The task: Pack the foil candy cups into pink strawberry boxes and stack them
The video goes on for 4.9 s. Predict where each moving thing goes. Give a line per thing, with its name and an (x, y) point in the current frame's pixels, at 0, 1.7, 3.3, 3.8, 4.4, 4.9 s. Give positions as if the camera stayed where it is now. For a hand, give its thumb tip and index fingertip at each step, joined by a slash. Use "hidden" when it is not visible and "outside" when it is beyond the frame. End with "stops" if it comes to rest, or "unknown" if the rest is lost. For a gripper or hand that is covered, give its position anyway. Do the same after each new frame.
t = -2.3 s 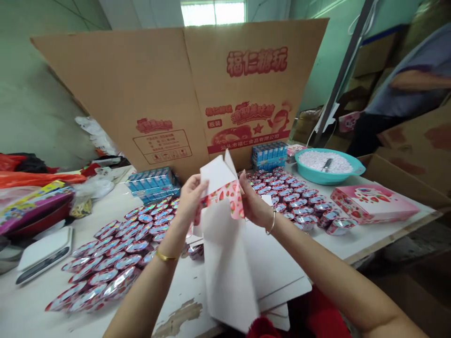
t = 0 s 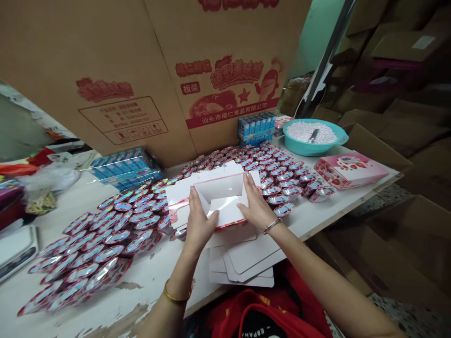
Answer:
pink strawberry box: (223, 201) (222, 189) (224, 193) (233, 196) (226, 194) (229, 195)
bunch of foil candy cups: hidden (143, 236) (235, 181) (236, 186) stops
bunch of foil candy cups: hidden hidden (133, 192) (217, 192) (213, 186) (213, 186)
bunch of foil candy cups: hidden hidden hidden hidden (119, 258) (220, 201)
left hand: (216, 209)/(192, 185) (154, 239)/(144, 222) (153, 201)/(131, 182) (209, 212)/(207, 181) (129, 266)/(120, 250) (227, 213)/(223, 191)
right hand: (240, 203)/(243, 172) (241, 175)/(243, 169) (223, 195)/(219, 186) (231, 196)/(229, 181) (236, 201)/(236, 187) (244, 189)/(241, 189)

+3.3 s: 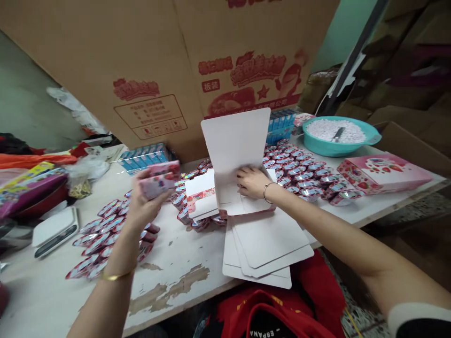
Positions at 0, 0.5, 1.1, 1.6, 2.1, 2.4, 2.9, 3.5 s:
pink strawberry box: (241, 188) (250, 192) (244, 189) (248, 189) (245, 191) (243, 192) (242, 186) (246, 186)
bunch of foil candy cups: (159, 180) (234, 186) (230, 180) stops
bunch of foil candy cups: hidden hidden (144, 239) (238, 195) (232, 200) (232, 200) (232, 200) hidden
bunch of foil candy cups: hidden hidden hidden hidden (144, 211) (146, 212) (161, 183) (271, 192)
left hand: (176, 190)/(158, 171) (227, 204)/(225, 175) (153, 247)/(145, 232) (245, 206)/(241, 185) (163, 227)/(156, 195) (164, 222)/(152, 201) (175, 191)/(158, 170) (268, 206)/(268, 175)
right hand: (240, 190)/(236, 181) (248, 191)/(246, 177) (253, 195)/(253, 182) (262, 184)/(258, 184) (263, 196)/(262, 178) (261, 199)/(264, 174) (270, 186)/(270, 171) (283, 187)/(273, 173)

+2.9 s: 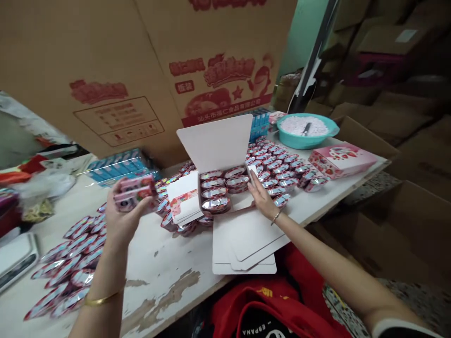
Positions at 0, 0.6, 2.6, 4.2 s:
pink strawberry box: (224, 186) (228, 186) (233, 188) (235, 186)
bunch of foil candy cups: (135, 193) (250, 188) hidden hidden
left hand: (153, 199)/(131, 180) (249, 202)/(247, 172) (203, 180)/(210, 181) (225, 201)/(222, 177)
right hand: (249, 183)/(249, 168) (261, 182)/(251, 170) (249, 185)/(239, 176) (257, 202)/(249, 179)

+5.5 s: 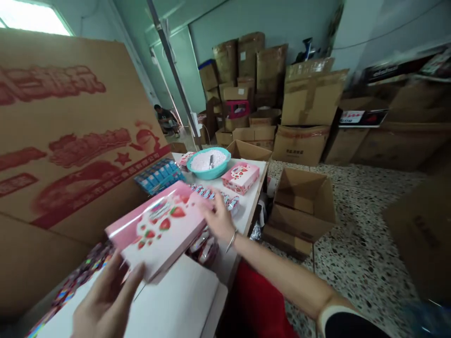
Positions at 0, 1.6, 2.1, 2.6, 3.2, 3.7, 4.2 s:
pink strawberry box: (161, 230) (216, 195) stops
pink strawberry box: hidden (74, 336) (90, 321) outside outside (124, 333) outside
left hand: (159, 243)/(148, 230) outside outside outside/(63, 317) outside outside outside

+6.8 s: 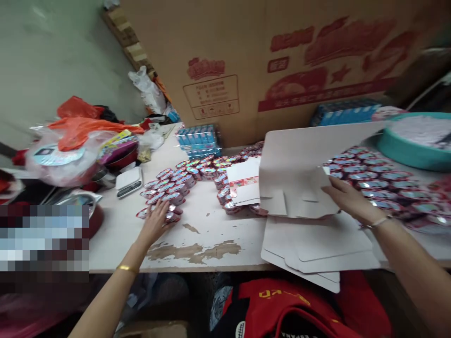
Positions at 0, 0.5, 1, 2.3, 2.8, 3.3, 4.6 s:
pink strawberry box: (296, 186) (291, 183) (302, 182) (306, 181) (302, 179) (304, 181) (298, 177)
bunch of foil candy cups: (167, 213) (264, 172) (315, 171) stops
bunch of foil candy cups: hidden hidden hidden (291, 181) (313, 193) stops
bunch of foil candy cups: hidden hidden hidden hidden hidden (223, 197) (224, 167)
left hand: (175, 219)/(171, 203) (272, 189)/(259, 160) (245, 198)/(242, 166) (301, 194)/(291, 168) (267, 187)/(270, 170) (220, 197)/(220, 194) (232, 174)/(218, 155)

